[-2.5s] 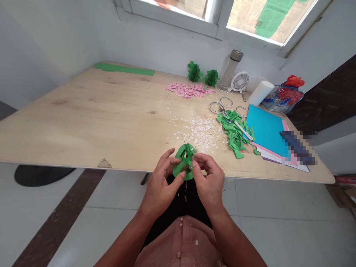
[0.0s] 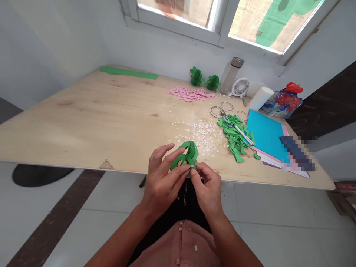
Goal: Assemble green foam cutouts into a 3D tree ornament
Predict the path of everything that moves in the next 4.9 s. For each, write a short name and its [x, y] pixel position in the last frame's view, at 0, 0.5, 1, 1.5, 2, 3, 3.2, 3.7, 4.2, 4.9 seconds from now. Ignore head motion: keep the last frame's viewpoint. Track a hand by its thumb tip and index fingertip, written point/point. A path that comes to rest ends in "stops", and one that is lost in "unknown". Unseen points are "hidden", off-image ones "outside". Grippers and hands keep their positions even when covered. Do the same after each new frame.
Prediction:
left hand: [185, 170]/[192, 170] [187, 166]/[192, 168] [187, 165]/[193, 166] [187, 164]/[192, 166] [190, 165]/[192, 164] [188, 163]/[192, 166] [190, 163]/[192, 165] [188, 163]/[192, 166] [166, 150]/[169, 151] [182, 157]/[180, 139]

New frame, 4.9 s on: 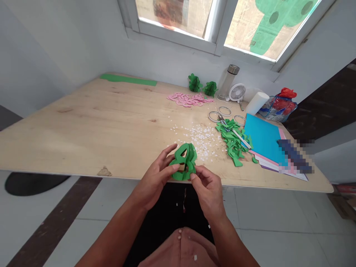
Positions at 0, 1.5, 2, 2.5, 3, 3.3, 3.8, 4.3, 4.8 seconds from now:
left hand: [180, 162]/[178, 145] [187, 166]/[173, 144] [187, 166]/[180, 156] [186, 165]/[186, 162] [182, 162]/[182, 167] [185, 164]/[184, 167] [185, 163]/[184, 166] [182, 160]/[180, 165] [177, 161]/[176, 164]
right hand: [191, 174]/[185, 171] [192, 176]/[187, 176] [186, 178]/[182, 177] [185, 178]/[181, 177] [187, 177]/[182, 175] [187, 178]/[180, 175] [186, 178]/[180, 177] [189, 177]/[182, 177] [190, 178]/[184, 178]

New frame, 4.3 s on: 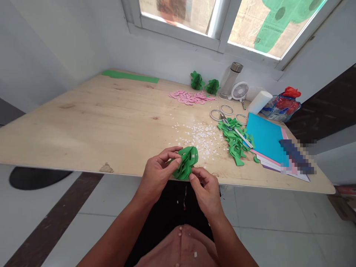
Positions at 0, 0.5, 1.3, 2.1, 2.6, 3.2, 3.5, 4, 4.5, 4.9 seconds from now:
green foam tree ornament: [185, 163] [185, 162] [185, 160] [185, 165] [186, 163] [189, 168] [190, 165] [191, 165] [191, 169] [190, 169]
left hand: [184, 158]/[182, 163] [179, 159]/[178, 162] [176, 159]/[176, 159] [178, 165]/[178, 168] [180, 167]/[180, 169] [185, 169]/[185, 170] [190, 170]/[187, 167] [189, 169]/[194, 164] [188, 168]/[195, 167] [188, 167]/[194, 168]
right hand: [191, 175]/[184, 175] [192, 176]/[185, 176] [196, 174]/[189, 169] [195, 172]/[188, 172] [194, 172]/[192, 167] [197, 170]/[192, 171] [197, 171]/[191, 170] [198, 171]/[191, 169] [197, 172]/[191, 171] [197, 173]/[191, 173]

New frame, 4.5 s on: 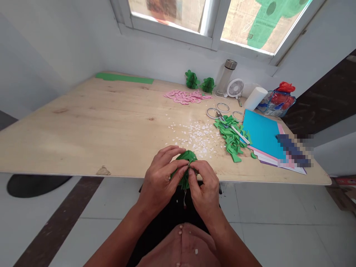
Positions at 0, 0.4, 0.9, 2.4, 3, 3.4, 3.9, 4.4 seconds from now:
green foam tree ornament: [186, 167] [186, 168] [184, 170] [185, 164] [185, 142] [183, 119] [188, 114] [187, 116]
left hand: [184, 166]/[190, 165] [183, 166]/[189, 166] [172, 155]/[174, 160] [180, 170]/[185, 165] [180, 146]/[187, 144] [183, 112]/[186, 116] [189, 112]/[190, 110] [186, 112]/[187, 113]
right hand: [193, 170]/[187, 169] [193, 171]/[187, 171] [195, 169]/[190, 167] [190, 171]/[185, 168] [187, 148]/[182, 145] [188, 119]/[184, 116] [193, 117]/[194, 105] [191, 118]/[192, 108]

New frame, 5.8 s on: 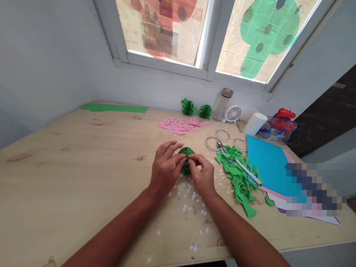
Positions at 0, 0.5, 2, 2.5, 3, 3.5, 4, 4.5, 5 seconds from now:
left hand: [184, 158]/[187, 158] [183, 158]/[188, 159] [184, 158]/[187, 159] [183, 158]/[187, 159] [183, 158]/[186, 160] [182, 156]/[183, 159] [177, 153]/[177, 156] [184, 158]/[187, 162] [184, 159]/[187, 159]

